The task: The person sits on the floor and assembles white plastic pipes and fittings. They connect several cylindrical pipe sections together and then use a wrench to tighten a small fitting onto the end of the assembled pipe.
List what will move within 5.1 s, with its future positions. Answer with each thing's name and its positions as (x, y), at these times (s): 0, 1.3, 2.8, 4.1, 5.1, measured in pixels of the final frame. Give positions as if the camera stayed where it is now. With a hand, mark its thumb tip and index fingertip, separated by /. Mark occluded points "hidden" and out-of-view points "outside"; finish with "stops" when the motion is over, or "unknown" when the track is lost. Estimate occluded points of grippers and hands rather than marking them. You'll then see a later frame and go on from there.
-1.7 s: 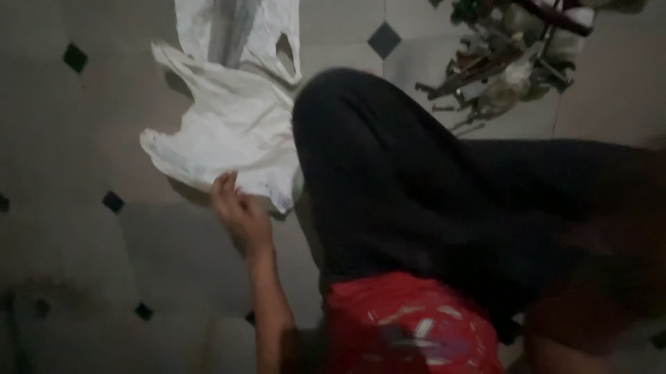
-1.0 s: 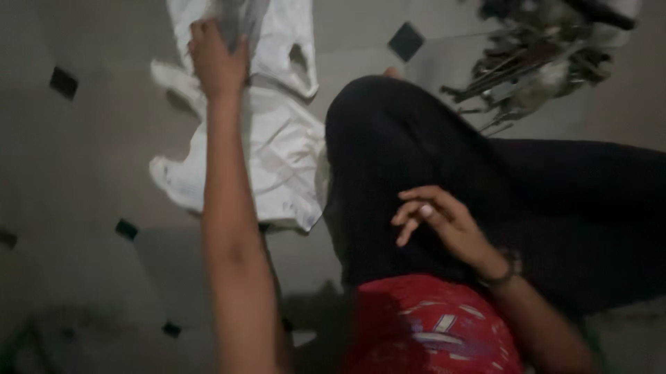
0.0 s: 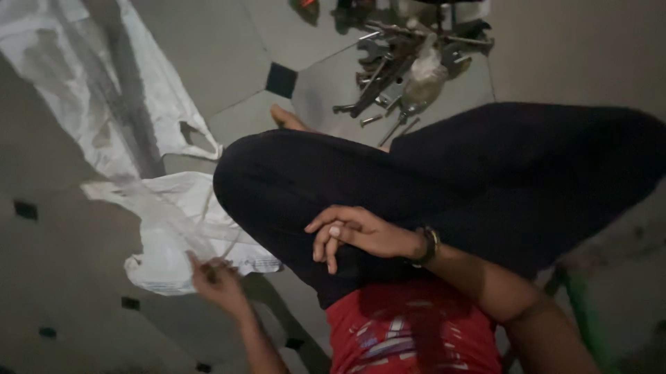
long clear plastic sleeve: (161, 208) (188, 53) (158, 217) (185, 81) (186, 117)
left hand: (216, 259)/(184, 249) (346, 296)/(339, 284) (264, 183)/(249, 150) (245, 111)/(237, 103) (385, 99)/(360, 38)
right hand: (337, 228)/(311, 229) (397, 316)/(388, 310) (365, 136)/(349, 122) (408, 38)/(404, 11) (451, 78)/outside

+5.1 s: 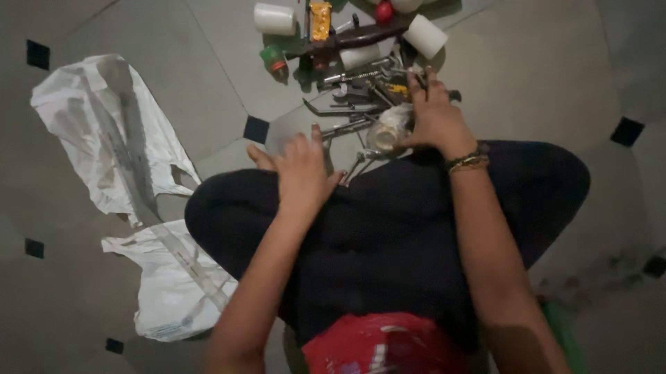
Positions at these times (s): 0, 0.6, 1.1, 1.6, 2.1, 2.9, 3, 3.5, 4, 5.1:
white plastic cylinder: (425, 36) (425, 36) (425, 36) (425, 36) (423, 82) (465, 76) (457, 84) (468, 97) stops
white plastic cylinder: (360, 55) (360, 55) (360, 55) (360, 55) (355, 62) (348, 68) (348, 64) (404, 95) (511, 73) (496, 86)
left hand: (340, 172)/(308, 128) (354, 152)/(353, 150) (339, 129)/(339, 131) (347, 129)/(346, 133) (346, 85)/(343, 43) (320, 51)/(329, 55) (316, 48)/(329, 55) (359, 72)/(379, 70) (396, 121)/(382, 97) (352, 49)/(339, 32)
right hand: (399, 147)/(412, 70) (391, 121)/(390, 77) (384, 123)/(372, 91) (426, 86)/(442, 37) (405, 89)/(429, 55) (442, 90)/(478, 49) (443, 92)/(461, 59) (399, 113)/(422, 60) (483, 83)/(506, 45) (483, 100)/(493, 69)

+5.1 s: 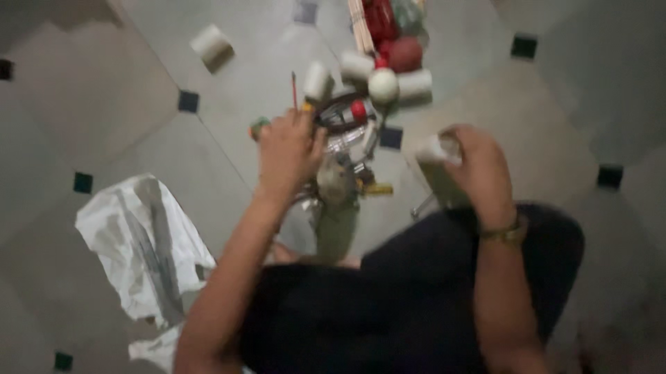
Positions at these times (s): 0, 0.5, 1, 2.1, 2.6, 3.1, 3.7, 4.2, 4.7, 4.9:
white plastic cylinder: (427, 153) (427, 153) (427, 153) (427, 153) (424, 176) (428, 172) (430, 167) hidden hidden hidden
white plastic cylinder: (444, 149) (440, 158) (435, 178) (466, 170) (439, 170) (442, 169) (442, 165) (432, 175) hidden hidden
white plastic cylinder: (210, 45) (182, 19) (209, 47) (499, 157) (472, 170) (470, 170) (467, 166) (453, 174) (460, 181) (462, 182)
white plastic cylinder: (414, 84) (414, 84) (414, 84) (414, 84) (414, 84) (414, 84) (414, 84) (414, 84) (414, 84) (426, 76)
left hand: (323, 135)/(310, 124) (202, 64)/(190, 20) (227, 82)/(200, 34) (462, 191)/(429, 122) (446, 183)/(443, 153) (443, 185)/(442, 153) (435, 183)/(439, 150) (449, 192)/(432, 133) (452, 191)/(452, 162) (452, 192)/(453, 165)
right hand: (442, 159)/(444, 134) (439, 175)/(429, 143) (428, 186)/(423, 164) (477, 174)/(491, 128) (455, 180)/(469, 145) (447, 180)/(472, 156) (448, 179)/(471, 151) (465, 154)/(483, 98) (432, 111)/(443, 76) (428, 111)/(438, 82)

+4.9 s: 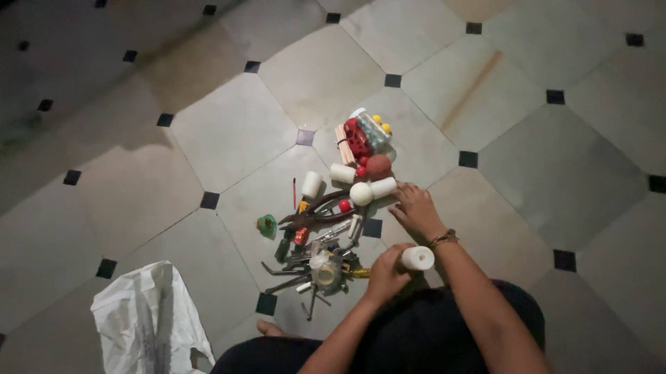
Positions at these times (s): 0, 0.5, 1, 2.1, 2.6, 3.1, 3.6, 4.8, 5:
white plastic cylinder: (384, 187) (391, 193) (437, 198) (475, 249) (465, 256) (462, 257) (448, 261) (441, 254) (440, 250)
left hand: (416, 272)/(413, 249) (412, 275)/(415, 249) (411, 270)/(411, 243) (409, 273)/(409, 246) (411, 275)/(410, 249) (411, 273)/(410, 249) (412, 272)/(412, 250) (402, 265)/(408, 250) (403, 263)/(406, 247)
right hand: (391, 211)/(394, 191) (388, 209)/(384, 194) (429, 209)/(434, 189) (448, 244)/(479, 221) (420, 253)/(443, 234) (418, 261)/(431, 230) (414, 273)/(414, 251) (412, 271)/(413, 249) (410, 269)/(412, 247)

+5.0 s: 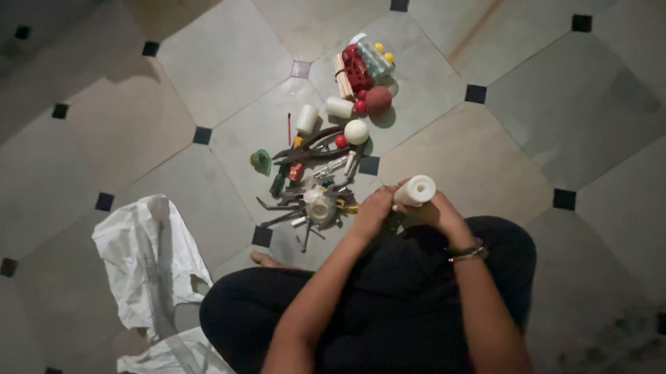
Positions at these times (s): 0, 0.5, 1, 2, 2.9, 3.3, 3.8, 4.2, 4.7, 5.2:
white plastic cylinder: (405, 195) (408, 194) (406, 197) hidden hidden (417, 181) (417, 181) (417, 181) hidden hidden
white plastic cylinder: (339, 107) (339, 107) (339, 107) (339, 107) (339, 107) (345, 113) (349, 112) (353, 135) (422, 153) (442, 163)
white ball: (356, 132) (356, 132) (356, 132) (368, 140) (371, 172) (363, 157) stops
left hand: (391, 204)/(396, 189) (395, 209)/(392, 194) (386, 204)/(389, 192) (376, 154)/(358, 128) (362, 172)/(356, 149) (338, 127)/(342, 100) (347, 137)/(345, 97) (358, 153)/(339, 129) (426, 180)/(412, 144) (436, 186)/(440, 148)
right hand: (396, 209)/(400, 188) (398, 209)/(406, 187) (412, 215)/(435, 167) (421, 214)/(442, 167) (432, 196)/(447, 160) (432, 198)/(443, 159) (433, 187)/(444, 155) (423, 187)/(440, 157) (424, 184)/(440, 160) (424, 182)/(431, 165)

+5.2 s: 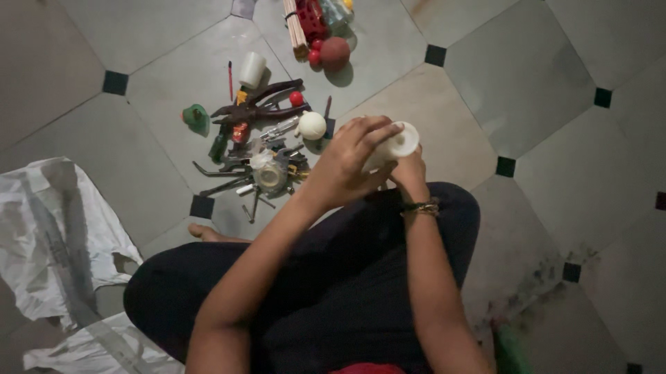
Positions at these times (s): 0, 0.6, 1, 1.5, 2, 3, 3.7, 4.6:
white plastic cylinder: hidden hidden hidden (381, 146) (376, 153) (375, 153) (364, 167) hidden
white plastic cylinder: (400, 140) (393, 131) (398, 130) (389, 140) (394, 150) (397, 147) (373, 166) (373, 166)
white plastic cylinder: (252, 70) (252, 70) (252, 70) (252, 70) (252, 70) (252, 70) (240, 75) (267, 95)
left hand: (391, 166)/(398, 125) (388, 162)/(396, 121) (394, 166)/(395, 116) (384, 173)/(389, 119) (384, 174)/(391, 126) (393, 184)/(397, 119) (276, 100)/(249, 75) (266, 98)/(248, 92)
right hand: (377, 154)/(383, 136) (377, 152)/(383, 136) (386, 137)/(389, 124) (373, 148)/(378, 122) (378, 155)/(385, 129) (377, 161)/(392, 127) (384, 156)/(389, 126) (369, 157)/(382, 129)

